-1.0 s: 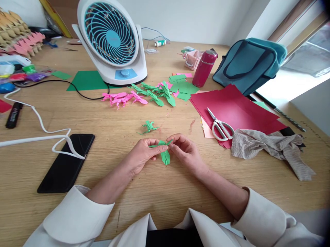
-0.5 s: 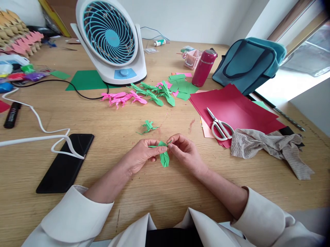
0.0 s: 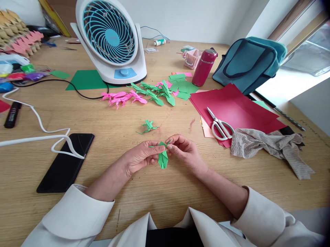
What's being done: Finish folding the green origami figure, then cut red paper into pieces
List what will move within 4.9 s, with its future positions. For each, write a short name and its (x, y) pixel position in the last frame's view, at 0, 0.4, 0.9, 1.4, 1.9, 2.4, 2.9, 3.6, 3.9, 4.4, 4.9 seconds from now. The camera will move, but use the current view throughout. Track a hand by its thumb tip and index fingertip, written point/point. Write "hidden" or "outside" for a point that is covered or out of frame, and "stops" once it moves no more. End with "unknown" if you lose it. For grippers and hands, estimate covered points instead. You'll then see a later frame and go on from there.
green origami piece with a leaf-shaped body: (163, 155) (164, 152) (163, 153) (164, 152) (167, 151) (166, 148) (165, 147) (161, 147) stops
left hand: (168, 149)/(165, 151) (170, 150)/(163, 151) (171, 150)/(163, 153) (165, 142)/(164, 151) (170, 148)/(167, 150) (166, 147)/(168, 148) (164, 148)/(168, 149) (166, 148)/(168, 147) stops

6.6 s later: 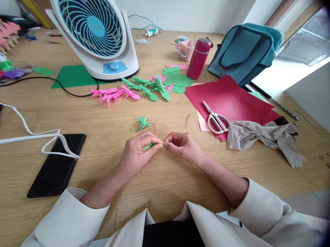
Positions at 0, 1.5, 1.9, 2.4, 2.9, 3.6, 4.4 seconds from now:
green origami piece with a leaf-shaped body: (152, 145) (151, 148) (151, 148) (149, 149) (152, 145) (158, 147) (160, 149)
left hand: (162, 145)/(163, 146) (163, 144)/(162, 147) (159, 144)/(161, 146) (158, 143)/(159, 147) (163, 143)/(162, 145) (157, 138)/(164, 138) (153, 143)/(165, 141)
right hand: (161, 145)/(165, 148) (162, 143)/(168, 146) (164, 138)/(169, 142) (164, 140)/(165, 142) (160, 149)/(162, 151) (159, 150)/(164, 151) (162, 149)/(164, 154)

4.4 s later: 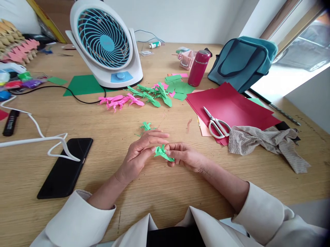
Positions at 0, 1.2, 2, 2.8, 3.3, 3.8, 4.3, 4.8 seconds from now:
left hand: (157, 147)/(168, 145) (165, 146)/(164, 144) (167, 148)/(164, 148) (165, 149)/(166, 148) stops
right hand: (165, 153)/(167, 157) (168, 144)/(166, 142) (166, 146)/(168, 146) (166, 146)/(168, 148) (167, 147)/(170, 151) (168, 147)/(170, 151) stops

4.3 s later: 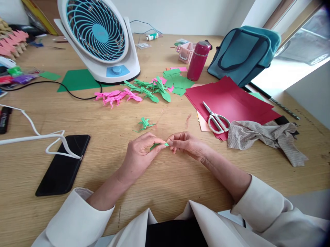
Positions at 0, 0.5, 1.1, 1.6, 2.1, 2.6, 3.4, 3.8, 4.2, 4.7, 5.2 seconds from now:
right hand: (167, 144)/(168, 146) (167, 145)/(168, 147) (166, 151)/(168, 148) (165, 149)/(167, 147) (165, 148)/(169, 144) (165, 146)/(170, 139) (165, 147)/(167, 138) (166, 146)/(168, 138) (164, 148)/(170, 138) stops

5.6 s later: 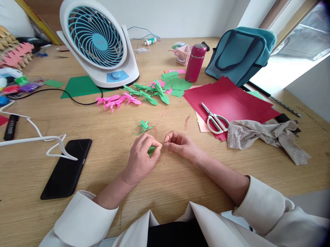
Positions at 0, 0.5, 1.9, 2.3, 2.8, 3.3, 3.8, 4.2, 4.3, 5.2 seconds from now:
green origami piece with a leaf-shaped body: (152, 150) (153, 147) (158, 146) (155, 147) (162, 143) (161, 143) (162, 143) (162, 145) (161, 145) (164, 143)
left hand: (159, 145)/(158, 149) (160, 144)/(161, 146) (163, 145)/(163, 145) (162, 144)/(162, 147) (159, 143)/(158, 142) (161, 144)/(158, 142) (161, 144)/(158, 142) (162, 145)/(161, 143) (162, 145)/(162, 144) (163, 143)/(157, 141)
right hand: (163, 146)/(167, 143) (160, 150)/(163, 148) (162, 151)/(166, 155) (161, 152)/(164, 155) (162, 145)/(164, 147) (163, 142)/(166, 144) (163, 143)/(167, 144) (161, 145)/(167, 146) (161, 146)/(167, 147) (163, 147)/(164, 147)

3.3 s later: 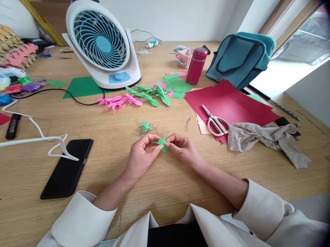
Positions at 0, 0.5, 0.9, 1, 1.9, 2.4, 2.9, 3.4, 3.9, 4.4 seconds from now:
left hand: (162, 145)/(159, 143) (162, 145)/(159, 143) (163, 146)/(162, 144) (163, 146)/(163, 145) (165, 144)/(158, 142) (161, 142)/(158, 147) (161, 145)/(161, 140) (160, 149)/(164, 142) (161, 147)/(164, 144) (142, 130)/(151, 124)

